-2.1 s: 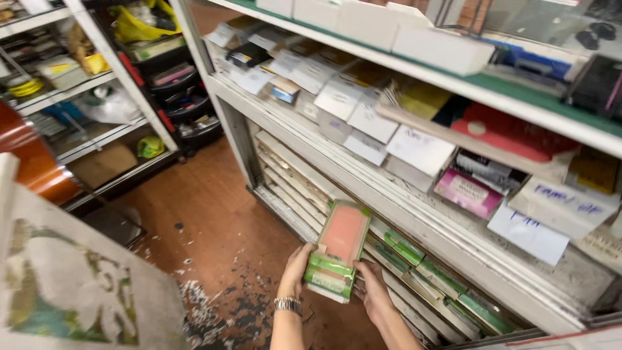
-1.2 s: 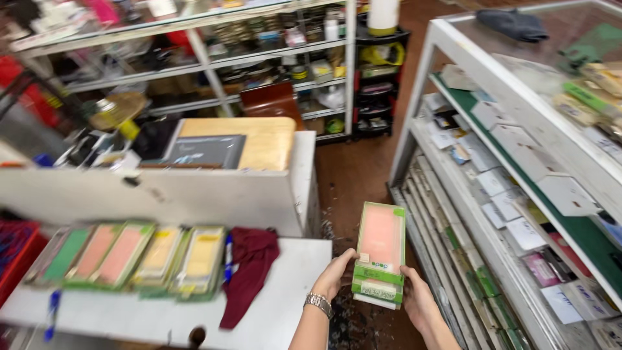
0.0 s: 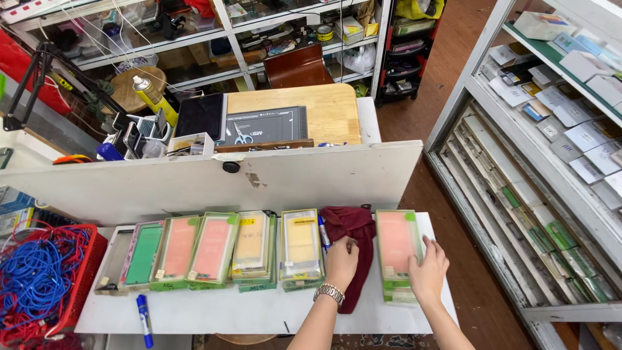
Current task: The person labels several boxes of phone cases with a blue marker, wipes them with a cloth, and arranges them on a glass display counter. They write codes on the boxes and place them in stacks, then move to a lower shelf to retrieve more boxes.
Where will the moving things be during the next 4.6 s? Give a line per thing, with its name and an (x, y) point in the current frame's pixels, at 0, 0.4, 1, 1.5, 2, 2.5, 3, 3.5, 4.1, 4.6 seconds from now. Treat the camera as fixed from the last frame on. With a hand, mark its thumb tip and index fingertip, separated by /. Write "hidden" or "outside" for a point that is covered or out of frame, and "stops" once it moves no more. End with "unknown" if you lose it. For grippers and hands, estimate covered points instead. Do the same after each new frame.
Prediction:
green box with pink phone case: (398, 245) (396, 239) (396, 239) (396, 239) (396, 239) (396, 239) (378, 241) (402, 234) (450, 251) (455, 282)
maroon cloth: (354, 238) (354, 238) (354, 238) (348, 236) (341, 239) (395, 241) (405, 288) (433, 286) (561, 346) outside
blue marker: (324, 233) (322, 226) (314, 222) (299, 253) stops
left hand: (354, 244)/(354, 244) (317, 236)/(320, 228) (300, 230)/(303, 227) (342, 240)/(338, 233) (351, 263)/(341, 238) (369, 212)/(373, 211) (370, 248)/(364, 247) (396, 242)/(401, 239) (439, 273)/(441, 264) (438, 285)/(444, 279)
right hand: (414, 255)/(427, 237) (326, 243)/(319, 244) (323, 236)/(323, 230) (360, 229)/(361, 227) (385, 251)/(382, 246) (392, 238)/(394, 226) (393, 274)/(408, 263) (414, 271)/(432, 260) (505, 334)/(530, 315) (574, 341)/(595, 342)

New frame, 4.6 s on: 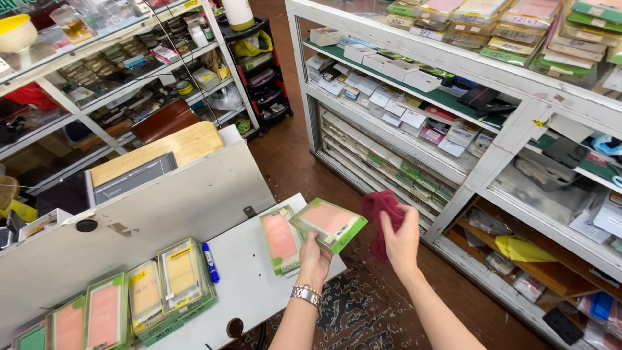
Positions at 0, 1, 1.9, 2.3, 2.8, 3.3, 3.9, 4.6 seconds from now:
green box with pink phone case: (328, 224) (349, 227) (347, 237) (357, 246) (361, 249) (357, 256) (355, 258) (342, 229)
maroon cloth: (382, 216) (370, 243) (353, 224) (387, 223) (383, 211) (391, 241) (393, 242) (372, 225)
left hand: (314, 230)/(319, 225) (344, 242)/(345, 223) (338, 243)/(337, 223) (344, 251)/(348, 234) (343, 249)/(348, 241) (339, 253)/(344, 244) (339, 250)/(346, 238) (327, 234)/(327, 220)
right hand: (379, 215)/(391, 209) (351, 234)/(347, 210) (340, 235)/(338, 208) (377, 202)/(388, 186) (372, 195)/(375, 183) (379, 195)/(378, 194) (375, 217)/(375, 207) (363, 209)/(364, 202)

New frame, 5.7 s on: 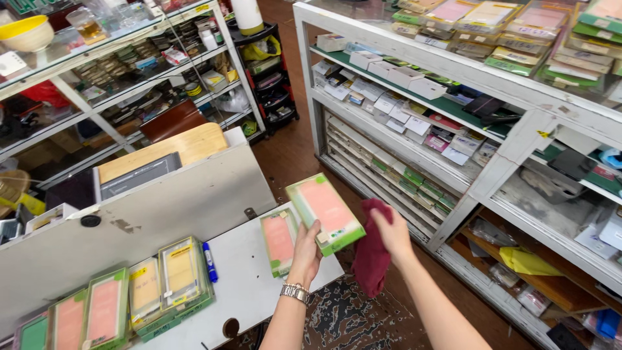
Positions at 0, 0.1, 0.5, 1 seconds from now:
green box with pink phone case: (325, 213) (337, 216) (272, 240) (255, 256)
maroon cloth: (373, 248) (367, 246) (358, 256) (338, 256)
left hand: (318, 222)/(316, 214) (325, 223)/(324, 216) (267, 246)/(262, 241) (251, 263)/(239, 258)
right hand: (371, 209)/(372, 201) (371, 211)/(362, 208) (344, 221)/(344, 219) (324, 228)/(325, 227)

